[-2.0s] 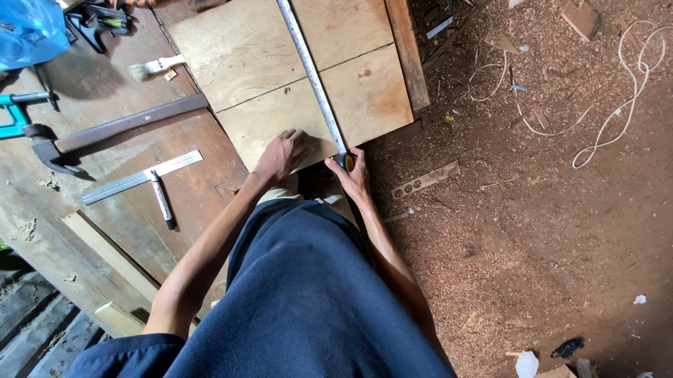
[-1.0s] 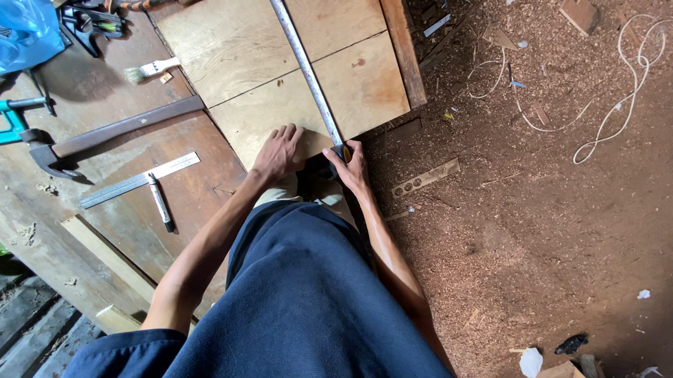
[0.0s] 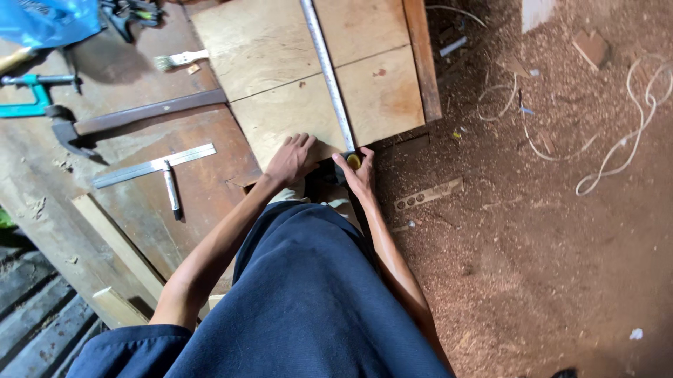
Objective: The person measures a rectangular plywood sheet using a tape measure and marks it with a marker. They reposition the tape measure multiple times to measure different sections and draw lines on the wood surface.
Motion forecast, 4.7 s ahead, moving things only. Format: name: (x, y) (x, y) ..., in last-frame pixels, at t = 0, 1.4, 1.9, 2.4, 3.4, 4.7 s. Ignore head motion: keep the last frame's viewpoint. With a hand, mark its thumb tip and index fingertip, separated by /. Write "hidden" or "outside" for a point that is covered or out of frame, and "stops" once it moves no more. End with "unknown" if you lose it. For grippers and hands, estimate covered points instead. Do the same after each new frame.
black and yellow tape measure: (350, 162) (335, 181) stops
blue plastic bag: (47, 21) outside (182, 134) (201, 122) (201, 134) (214, 154)
left hand: (317, 166)/(312, 143) outside (197, 174)/(192, 163) (216, 166)/(199, 145) (213, 164)/(201, 143) (218, 157)/(207, 139)
right hand: (337, 157)/(360, 149) (43, 60)/(31, 39) (234, 151)/(234, 143) (236, 120)/(233, 116) (233, 122)/(237, 124) (265, 134)/(268, 133)

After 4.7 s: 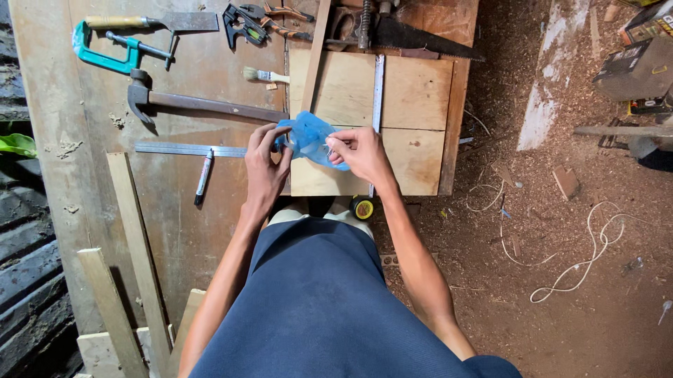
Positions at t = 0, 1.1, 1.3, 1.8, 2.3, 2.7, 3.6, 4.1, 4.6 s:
blue plastic bag: (311, 139) (371, 142) stops
small bunch of nails: (330, 148) (429, 172) (458, 159) (518, 133) (551, 41) outside outside hidden hidden
left hand: (287, 143)/(288, 125) (432, 180)/(421, 151) (470, 169)/(460, 143) (524, 133)/(517, 115) (547, 33)/(549, 28) outside outside (435, 40)/(433, 35) (382, 120)/(381, 117)
right hand: (330, 141)/(329, 141) (435, 168)/(425, 170) (462, 163)/(453, 161) (520, 130)/(510, 128) (552, 42)/(542, 46) outside outside (438, 26)/(434, 22) (381, 100)/(379, 99)

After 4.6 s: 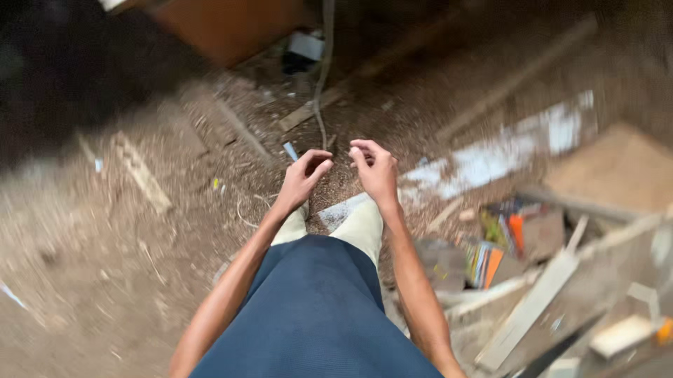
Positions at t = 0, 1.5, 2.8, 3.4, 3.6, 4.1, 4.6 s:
black and yellow tape measure: (129, 31) (129, 31) (129, 31) (129, 31) (129, 31) (129, 31) (189, 138)
white marker with black cap: outside outside outside outside outside (209, 126) (224, 153)
left hand: (327, 163)/(328, 156) outside outside outside outside (181, 85)/(177, 79) (208, 124)/(228, 117)
right hand: (353, 149)/(351, 143) outside outside outside outside (189, 126)/(193, 126) (164, 119)/(197, 143)

